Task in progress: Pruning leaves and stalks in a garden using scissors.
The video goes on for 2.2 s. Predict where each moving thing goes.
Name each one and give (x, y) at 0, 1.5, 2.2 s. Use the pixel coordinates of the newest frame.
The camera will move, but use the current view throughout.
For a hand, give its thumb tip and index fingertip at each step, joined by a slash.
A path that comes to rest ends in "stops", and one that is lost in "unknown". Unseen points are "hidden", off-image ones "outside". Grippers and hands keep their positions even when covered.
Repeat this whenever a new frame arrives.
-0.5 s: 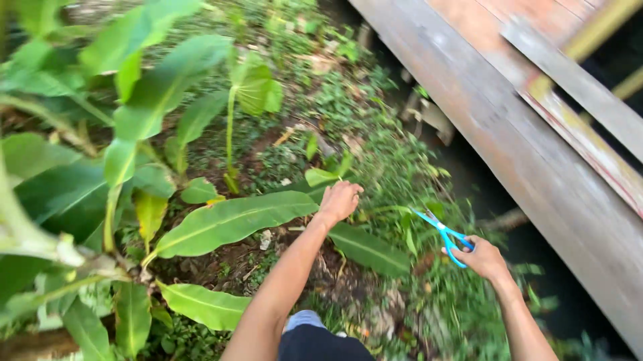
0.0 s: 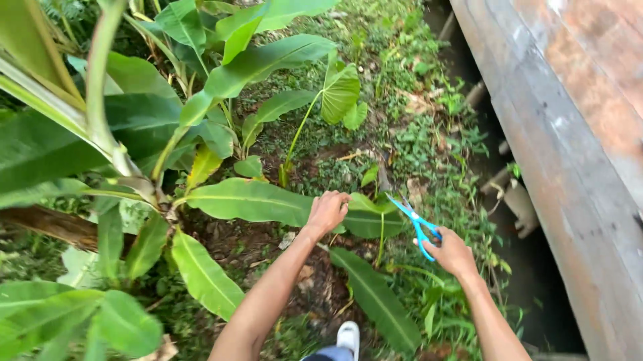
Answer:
blue-handled scissors: (417, 223) (441, 212) (389, 233)
left hand: (346, 205)/(347, 199) (372, 230)/(370, 221) (368, 245)/(368, 241)
right hand: (419, 244)/(436, 240) (451, 224)/(460, 217) (391, 243)/(399, 241)

